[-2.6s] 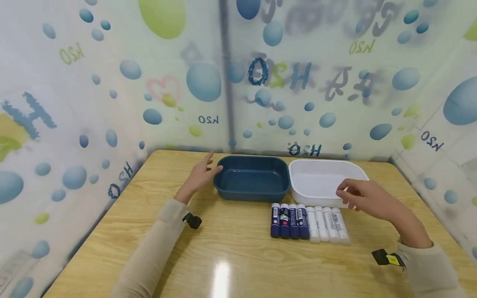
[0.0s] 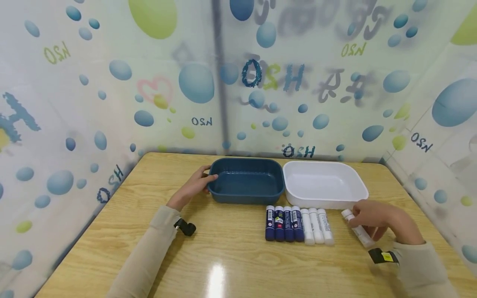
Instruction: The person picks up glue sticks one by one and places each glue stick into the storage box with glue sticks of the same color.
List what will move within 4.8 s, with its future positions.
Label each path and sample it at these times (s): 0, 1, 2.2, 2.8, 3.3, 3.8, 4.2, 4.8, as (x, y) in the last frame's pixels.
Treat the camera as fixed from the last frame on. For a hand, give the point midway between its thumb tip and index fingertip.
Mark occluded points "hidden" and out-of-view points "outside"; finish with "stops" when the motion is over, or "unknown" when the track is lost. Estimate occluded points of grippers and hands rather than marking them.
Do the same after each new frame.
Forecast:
white glue stick: (358, 228) (356, 212) (349, 173) (349, 162) (341, 164) (342, 175) (338, 180) (338, 182)
right hand: (348, 223) (345, 210) (343, 168) (341, 156) (333, 158) (332, 168) (328, 172) (326, 176)

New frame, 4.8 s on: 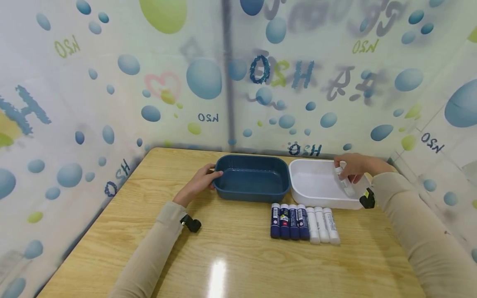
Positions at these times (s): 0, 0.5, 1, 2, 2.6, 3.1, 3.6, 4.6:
white glue stick: (345, 181) (345, 183) (347, 186) (348, 190) stops
right hand: (333, 175) (334, 176) (336, 179) (339, 184) (340, 182) (338, 173) (319, 180) (320, 211)

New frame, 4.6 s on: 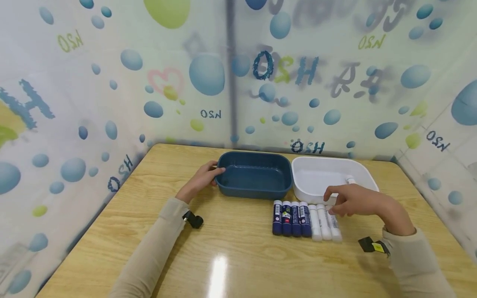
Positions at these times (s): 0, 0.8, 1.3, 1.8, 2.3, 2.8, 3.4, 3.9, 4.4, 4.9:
right hand: (323, 208) (324, 217) (325, 218) (326, 219) (325, 219) (325, 219) (326, 220) (327, 219) stops

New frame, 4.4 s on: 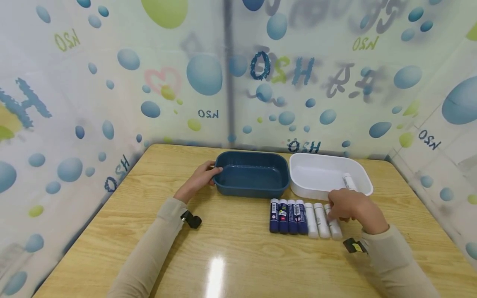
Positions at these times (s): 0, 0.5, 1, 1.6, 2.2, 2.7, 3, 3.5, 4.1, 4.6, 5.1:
white glue stick: (333, 221) (333, 222) (334, 221) (340, 218) (336, 211) (329, 199) (331, 189) (338, 173) (340, 150) (340, 150) (341, 163)
right hand: (327, 217) (326, 218) (326, 218) (333, 215) (327, 212) (321, 198) (324, 188) (330, 172) (333, 148) (332, 147) (330, 156)

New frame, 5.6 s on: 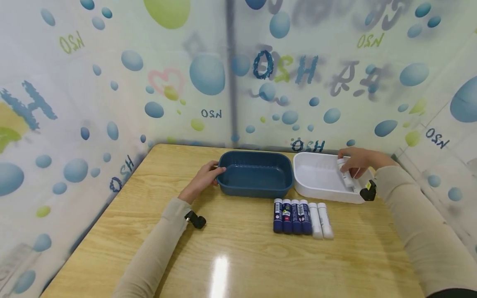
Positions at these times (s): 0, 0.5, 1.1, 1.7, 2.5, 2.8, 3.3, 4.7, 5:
right hand: (335, 167) (332, 168) (336, 173) (336, 175) (336, 176) (336, 172) (334, 167) (313, 204) (314, 211)

